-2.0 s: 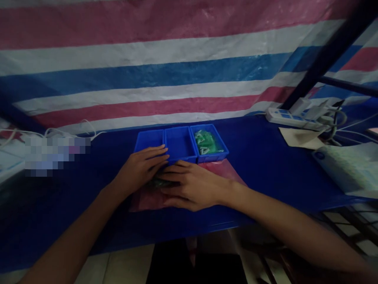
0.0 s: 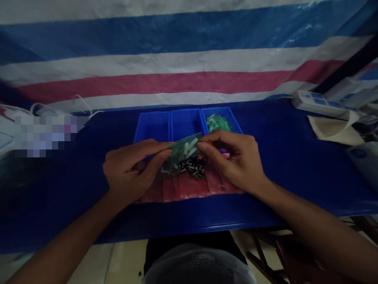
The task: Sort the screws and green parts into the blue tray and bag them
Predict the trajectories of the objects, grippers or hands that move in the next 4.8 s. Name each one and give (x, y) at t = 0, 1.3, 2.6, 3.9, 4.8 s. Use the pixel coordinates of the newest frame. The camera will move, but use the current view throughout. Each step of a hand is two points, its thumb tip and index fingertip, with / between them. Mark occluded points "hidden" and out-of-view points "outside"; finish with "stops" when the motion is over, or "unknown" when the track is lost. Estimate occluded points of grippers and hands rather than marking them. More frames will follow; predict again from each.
small clear bag of green parts: (180, 153) (216, 126) stops
small clear bag of green parts: hidden (170, 166) (187, 151) (191, 156) (213, 120)
left hand: (167, 146)/(176, 146) (175, 153)/(183, 147) (175, 150)/(186, 142) (174, 152)/(194, 147) (184, 153)/(183, 161)
right hand: (199, 141)/(200, 147) (205, 134)/(206, 112) (191, 164)/(184, 146) (196, 147)/(189, 137) (224, 123)/(217, 125)

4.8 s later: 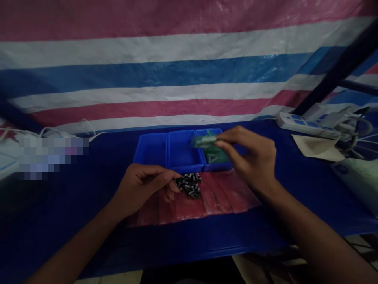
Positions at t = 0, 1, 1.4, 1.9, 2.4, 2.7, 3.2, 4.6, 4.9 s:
small clear bag of green parts: (206, 142) (214, 149) stops
short black screw: hidden hidden hidden hidden (195, 147) (202, 156) (194, 173) (177, 144) (177, 144)
left hand: (180, 172)/(180, 180) (171, 168)/(175, 163) (167, 166)/(172, 153) (158, 170)/(167, 156) (173, 171)/(179, 161) (173, 172)/(179, 163) (173, 172)/(179, 166) stops
right hand: (215, 144)/(209, 146) (206, 159)/(201, 149) (172, 179)/(174, 180) (163, 177)/(165, 183) (191, 154)/(188, 149) (200, 159)/(199, 157) (190, 176)/(187, 173) (194, 184)/(186, 187) (193, 173)/(184, 172)

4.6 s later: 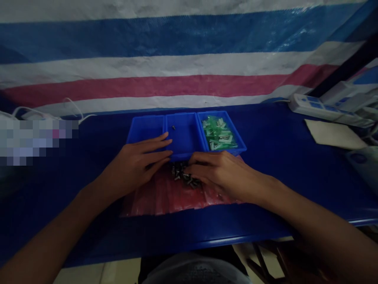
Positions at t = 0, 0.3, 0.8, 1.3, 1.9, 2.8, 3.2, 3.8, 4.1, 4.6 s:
short black screw: hidden (189, 162) (191, 136) (178, 129) stops
short black screw: hidden hidden hidden hidden (191, 155) (178, 138) stops
short black screw: hidden hidden hidden hidden hidden hidden (185, 183) (182, 136) stops
right hand: (193, 173)/(184, 176) (193, 163)/(181, 161) (199, 140)/(189, 135) (193, 184)/(183, 188) (193, 154)/(191, 152) (190, 171)/(179, 176) (184, 188)/(183, 187) (187, 186)/(177, 188) (186, 177)/(177, 180) (186, 177)/(181, 172)

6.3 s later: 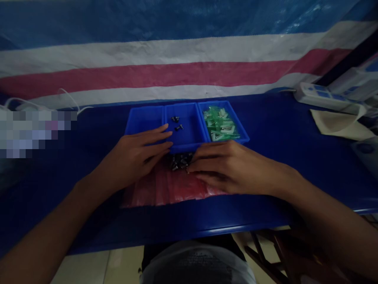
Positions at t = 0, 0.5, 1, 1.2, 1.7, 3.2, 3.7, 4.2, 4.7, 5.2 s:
short black screw: hidden hidden (181, 166) (185, 163) (187, 124) stops
short black screw: hidden hidden hidden hidden hidden hidden hidden (187, 158) (180, 138) (180, 138)
right hand: (195, 173)/(187, 177) (191, 169)/(186, 170) (180, 168)/(181, 171) (179, 162)/(187, 169) (191, 171)/(182, 169) (189, 173)/(182, 172) (186, 171)/(186, 174) (183, 156)/(184, 157) (186, 174)/(181, 175) (190, 168)/(193, 177)

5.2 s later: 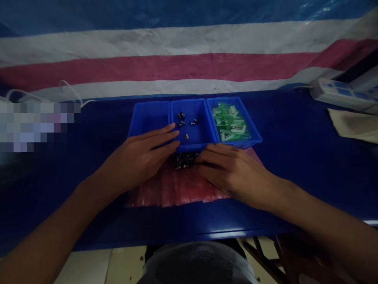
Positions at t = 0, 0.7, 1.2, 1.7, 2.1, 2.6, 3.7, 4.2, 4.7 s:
short black screw: hidden (200, 155) (191, 120) (191, 120) (191, 120) (191, 120) (191, 120) hidden hidden
right hand: (198, 169)/(200, 177) (200, 164)/(198, 147) (197, 176)/(192, 177) (195, 172)/(188, 170) (195, 174)/(188, 173) (197, 170)/(197, 173) (200, 153)/(195, 145) (199, 167)/(198, 170) (198, 164)/(196, 169)

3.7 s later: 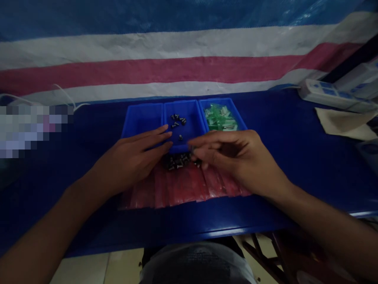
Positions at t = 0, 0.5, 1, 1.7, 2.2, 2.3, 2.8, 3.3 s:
short black screw: hidden hidden hidden (184, 177) (191, 123) stops
right hand: (191, 154)/(186, 146) (193, 168)/(192, 171) (191, 165)/(189, 170) (182, 177)/(186, 180) (194, 162)/(181, 164) (189, 176)/(181, 176) (186, 171)/(182, 173) (183, 172)/(178, 173)

